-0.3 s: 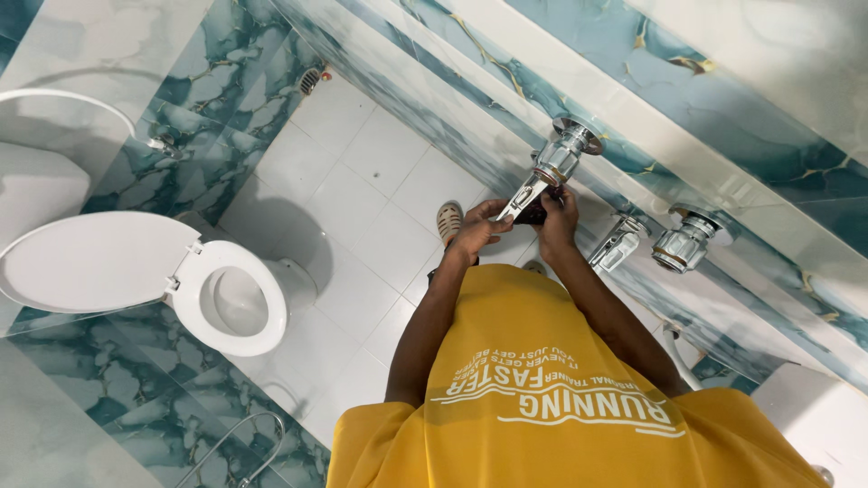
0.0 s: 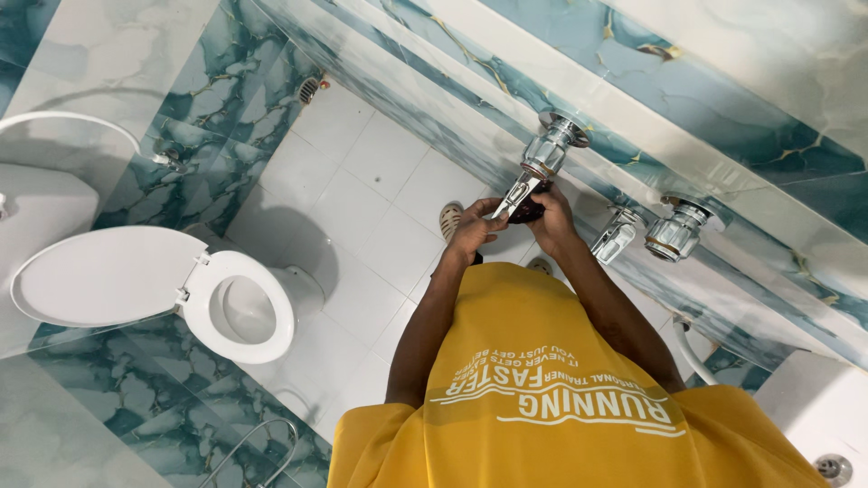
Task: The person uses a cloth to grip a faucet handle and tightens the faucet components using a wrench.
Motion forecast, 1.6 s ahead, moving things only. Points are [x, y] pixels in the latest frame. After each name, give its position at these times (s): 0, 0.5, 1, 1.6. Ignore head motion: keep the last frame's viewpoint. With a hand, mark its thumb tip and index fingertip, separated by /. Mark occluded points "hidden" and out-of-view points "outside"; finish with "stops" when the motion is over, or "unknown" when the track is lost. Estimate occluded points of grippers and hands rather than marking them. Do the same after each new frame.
dark maroon cloth: [528, 209] [514, 214] [501, 223] [506, 248]
left hand: [509, 214]/[502, 203] [503, 209]/[501, 204] [489, 203]/[493, 200] [477, 195]/[475, 194]
right hand: [535, 196]/[531, 179] [520, 201]/[517, 190] [504, 220]/[496, 212] [506, 261]/[498, 238]

